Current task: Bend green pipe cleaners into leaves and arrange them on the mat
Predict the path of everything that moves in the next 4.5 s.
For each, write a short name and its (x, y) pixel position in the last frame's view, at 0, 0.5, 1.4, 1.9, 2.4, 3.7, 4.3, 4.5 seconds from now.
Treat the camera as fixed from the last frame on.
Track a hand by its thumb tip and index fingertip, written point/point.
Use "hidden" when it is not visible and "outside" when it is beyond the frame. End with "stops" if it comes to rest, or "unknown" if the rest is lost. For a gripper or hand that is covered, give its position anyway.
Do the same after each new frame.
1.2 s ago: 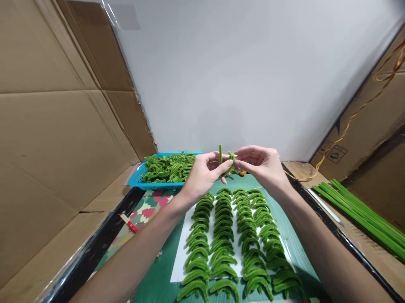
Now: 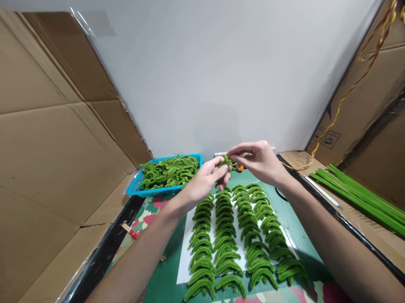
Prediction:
green pipe cleaner leaf: (225, 161) (221, 159) (218, 157) (220, 159) (224, 166) stops
left hand: (235, 165)/(232, 170) (229, 158)/(226, 163) (228, 156)/(221, 160) (230, 160)/(225, 161) (233, 171)/(221, 176) (234, 171)/(226, 174) (227, 165)/(222, 173) (228, 164)/(224, 173)
right hand: (229, 157)/(224, 158) (228, 161)/(224, 164) (225, 163)/(224, 168) (231, 164)/(226, 169) (234, 167)/(230, 176) (232, 172)/(229, 172) (226, 176)/(218, 162) (226, 171)/(220, 165)

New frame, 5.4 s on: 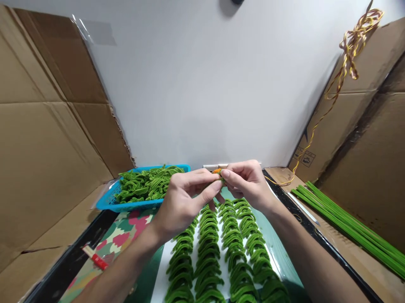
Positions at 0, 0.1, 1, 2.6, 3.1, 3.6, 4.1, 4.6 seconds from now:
green pipe cleaner leaf: (221, 178) (219, 179) (220, 173) (208, 174) (213, 175) (208, 176) (205, 183) (223, 178)
left hand: (223, 186)/(226, 193) (218, 189)/(224, 187) (227, 175)/(220, 180) (218, 178)/(216, 181) (213, 160)/(215, 175) (214, 180)/(213, 177) (218, 172)/(210, 185) unknown
right hand: (221, 176)/(236, 191) (216, 176)/(235, 191) (221, 171)/(226, 185) (214, 171)/(228, 185) (212, 177)/(217, 185) (212, 173)/(222, 186) (216, 173)/(214, 175) (219, 172)/(227, 186)

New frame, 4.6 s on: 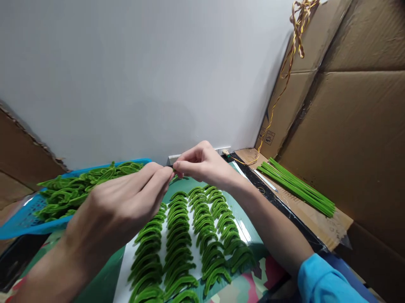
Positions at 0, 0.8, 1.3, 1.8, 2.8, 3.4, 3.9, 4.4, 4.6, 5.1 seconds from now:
green pipe cleaner leaf: (174, 173) (166, 169) (167, 165) (165, 162) (173, 168) (170, 169) (170, 172) (174, 178) (175, 177) (181, 175)
right hand: (165, 167)/(181, 181) (171, 169)/(175, 179) (174, 160)/(178, 171) (162, 161)/(168, 166) (172, 163)/(166, 162) (166, 168)/(161, 164) (167, 168)/(158, 160) (171, 169)/(166, 172) (172, 169)/(170, 173) (190, 167)/(174, 168)

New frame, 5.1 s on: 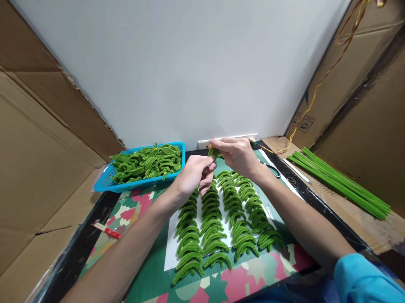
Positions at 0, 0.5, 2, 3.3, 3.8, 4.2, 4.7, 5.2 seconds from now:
green pipe cleaner leaf: (213, 152) (202, 153) (226, 149) (225, 155) (224, 156) (236, 157) (240, 166) (238, 164)
left hand: (220, 156)/(212, 171) (222, 155)/(207, 171) (213, 159)/(205, 169) (212, 159)/(209, 165) (213, 160)/(211, 164) (210, 156)/(207, 166) stops
right hand: (221, 146)/(206, 146) (212, 150)/(203, 152) (220, 152)/(211, 152) (222, 163)/(219, 157) (221, 157)/(219, 156) (240, 155)/(233, 155) (243, 163)/(236, 162) (239, 164)/(236, 164)

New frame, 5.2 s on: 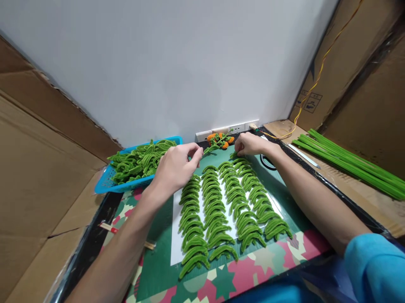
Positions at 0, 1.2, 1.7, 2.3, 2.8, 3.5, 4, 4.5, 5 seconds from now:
long green pipe cleaner: hidden hidden (324, 123) (276, 83) (252, 95) (219, 127) (217, 136) (217, 138) (214, 129)
right hand: (240, 155)/(236, 154) (306, 126)/(309, 122) (316, 122)/(313, 119) (309, 45)/(315, 40) (285, 52)/(293, 56) (229, 105)/(214, 110) (212, 138)/(202, 141) (214, 137)/(205, 141) (210, 131)/(203, 135)

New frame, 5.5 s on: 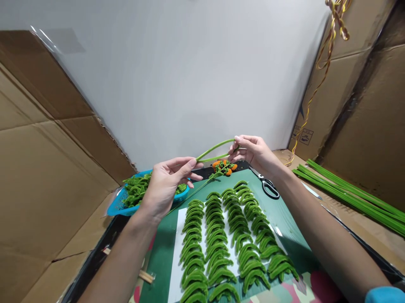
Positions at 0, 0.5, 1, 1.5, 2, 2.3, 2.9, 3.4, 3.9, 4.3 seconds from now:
long green pipe cleaner: (218, 151) (218, 151) (216, 152) (214, 152) (217, 151) (214, 152) (216, 155) (217, 155) (218, 159) (217, 159)
right hand: (235, 137)/(235, 148) (234, 140)/(235, 146) (234, 140)/(234, 152) (235, 143)/(236, 151) (237, 143)/(240, 149) (235, 142)/(242, 150) (231, 146)/(240, 157) (233, 147)/(242, 156) (233, 148)/(239, 161) (232, 152)/(243, 160)

